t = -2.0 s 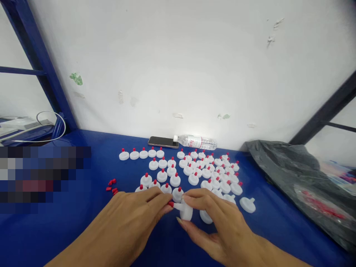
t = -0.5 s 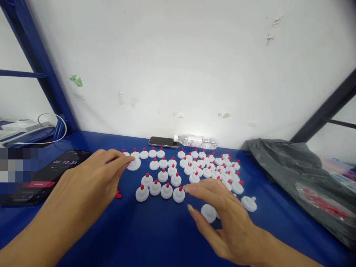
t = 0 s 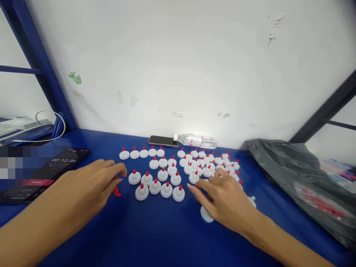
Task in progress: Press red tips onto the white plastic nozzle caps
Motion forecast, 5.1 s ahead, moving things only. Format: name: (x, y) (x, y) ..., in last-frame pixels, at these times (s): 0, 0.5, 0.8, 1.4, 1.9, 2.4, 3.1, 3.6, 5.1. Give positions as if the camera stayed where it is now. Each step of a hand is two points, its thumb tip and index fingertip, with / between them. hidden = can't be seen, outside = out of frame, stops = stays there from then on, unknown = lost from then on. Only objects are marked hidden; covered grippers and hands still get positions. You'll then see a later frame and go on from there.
white plastic nozzle cap: (207, 214) (186, 222) (187, 218) (186, 215) (189, 219) (189, 213) (192, 215) (192, 215) (172, 204)
small red tip: hidden hidden (138, 199) hidden hidden (178, 210) (178, 213) hidden (174, 198)
right hand: (193, 185)/(201, 195) (183, 223)/(182, 211) (176, 234)/(177, 217) (180, 226)/(172, 198) (185, 228)/(172, 193) (182, 230)/(182, 198) (185, 235)/(189, 221) (184, 232)/(186, 222) (191, 193)/(186, 192)

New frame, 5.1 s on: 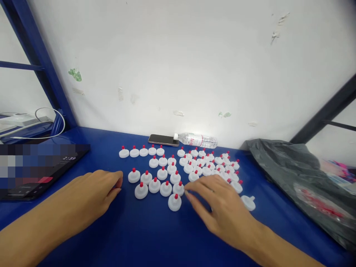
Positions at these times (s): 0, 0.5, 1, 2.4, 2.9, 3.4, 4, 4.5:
white plastic nozzle cap: hidden (210, 219) (187, 220) (187, 223) (190, 220) (188, 204) (191, 223) (189, 218)
small red tip: hidden hidden (133, 196) hidden hidden (173, 202) hidden hidden
left hand: (117, 184)/(114, 195) (118, 188)/(111, 198) (132, 197)/(134, 206) (163, 222)/(174, 231) (154, 224)/(179, 227) (147, 207)/(169, 208) (154, 224)/(175, 232) (157, 217)/(179, 225)
right hand: (190, 192)/(186, 191) (194, 187)/(208, 203) (189, 248)/(181, 217) (175, 233)/(178, 224) (178, 243)/(181, 206) (182, 218)/(185, 197) (188, 238)/(186, 216) (191, 226)/(185, 216)

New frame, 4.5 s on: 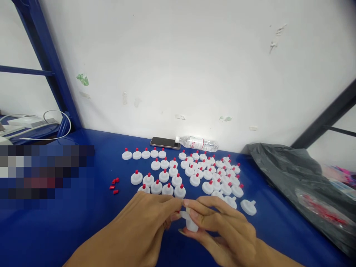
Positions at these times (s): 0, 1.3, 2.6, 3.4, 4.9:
white plastic nozzle cap: (191, 220) (124, 168) stops
small red tip: hidden hidden (121, 169) hidden (182, 210)
left hand: (160, 218)/(181, 227) (118, 163)/(121, 166) (126, 170)/(128, 173) (172, 209)/(178, 217) (173, 218)/(181, 215)
right hand: (193, 228)/(187, 217) (197, 216)/(183, 218) (196, 224)/(191, 204) (187, 223)/(178, 203) (190, 228)/(185, 195)

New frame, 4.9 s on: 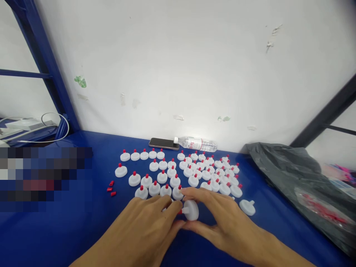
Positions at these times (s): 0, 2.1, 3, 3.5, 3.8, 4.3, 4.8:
white plastic nozzle cap: (190, 210) (127, 193) stops
white plastic nozzle cap: hidden hidden (201, 226) (190, 222) (187, 215) (187, 210) (186, 204)
small red tip: (180, 211) (128, 186) stops
small red tip: hidden hidden (113, 188) (144, 204) (164, 205) (175, 209) (174, 205)
right hand: (186, 230)/(182, 197) (195, 202)/(185, 195) (207, 230)/(200, 229) (193, 244)/(188, 217) (189, 230)/(185, 213) (187, 223)/(180, 205) (186, 216)/(178, 194)

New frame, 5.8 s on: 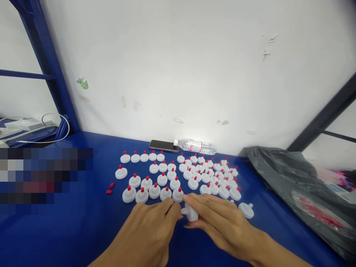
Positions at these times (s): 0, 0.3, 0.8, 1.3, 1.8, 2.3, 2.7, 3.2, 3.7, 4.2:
white plastic nozzle cap: (191, 211) (188, 208) (184, 218) stops
white plastic nozzle cap: hidden hidden (228, 206) (228, 206) (220, 216) (199, 197) (189, 202) (190, 203) (192, 206) (196, 207)
small red tip: hidden hidden (180, 219) (187, 210) stops
small red tip: hidden hidden hidden hidden hidden hidden (178, 201) (184, 206) (186, 208) (181, 203)
left hand: (163, 215)/(176, 226) (166, 215)/(179, 219) (106, 181)/(115, 181) unknown
right hand: (195, 223)/(187, 194) (192, 219)/(181, 197) (183, 231)/(179, 211) (208, 183)/(213, 190) (221, 211)/(220, 213) (201, 207)/(193, 193) (191, 211)/(182, 193) (193, 211)/(184, 193) (193, 212)/(185, 196) (200, 219)/(194, 198)

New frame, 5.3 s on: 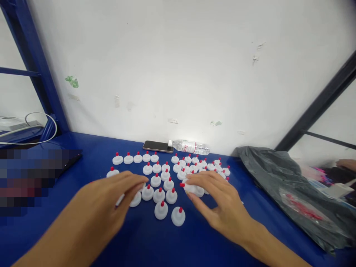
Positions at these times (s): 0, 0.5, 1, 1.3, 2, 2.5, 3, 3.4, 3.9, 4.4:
white plastic nozzle cap: (194, 189) (187, 194) (185, 201) (183, 201) (183, 201) (183, 201) hidden hidden hidden hidden
white plastic nozzle cap: (238, 208) (238, 208) (238, 208) (230, 210) (214, 214) (197, 207) (185, 199) (185, 208) (185, 203) (191, 216)
small red tip: (182, 185) (179, 194) (185, 195) (185, 195) (185, 195) (185, 195) hidden hidden hidden hidden
small red tip: (91, 183) (91, 183) (94, 184) (95, 186) hidden hidden (167, 207) (175, 210) (175, 204) hidden
left hand: (144, 184)/(148, 184) (90, 180)/(91, 178) (89, 177)/(89, 191) (93, 180)/(90, 192) (87, 187)/(84, 197) (128, 201)/(137, 206) (166, 203)/(174, 208) (170, 207)/(181, 212) (171, 204)/(179, 204) (164, 216)/(176, 227)
right hand: (190, 195)/(186, 187) (187, 198)/(179, 195) (185, 199)/(183, 199) (192, 185)/(190, 187) (220, 220)/(216, 214) (200, 215)/(198, 203) (187, 208)/(182, 194) (185, 221)/(179, 203) (187, 218)/(182, 195) (191, 227)/(182, 203)

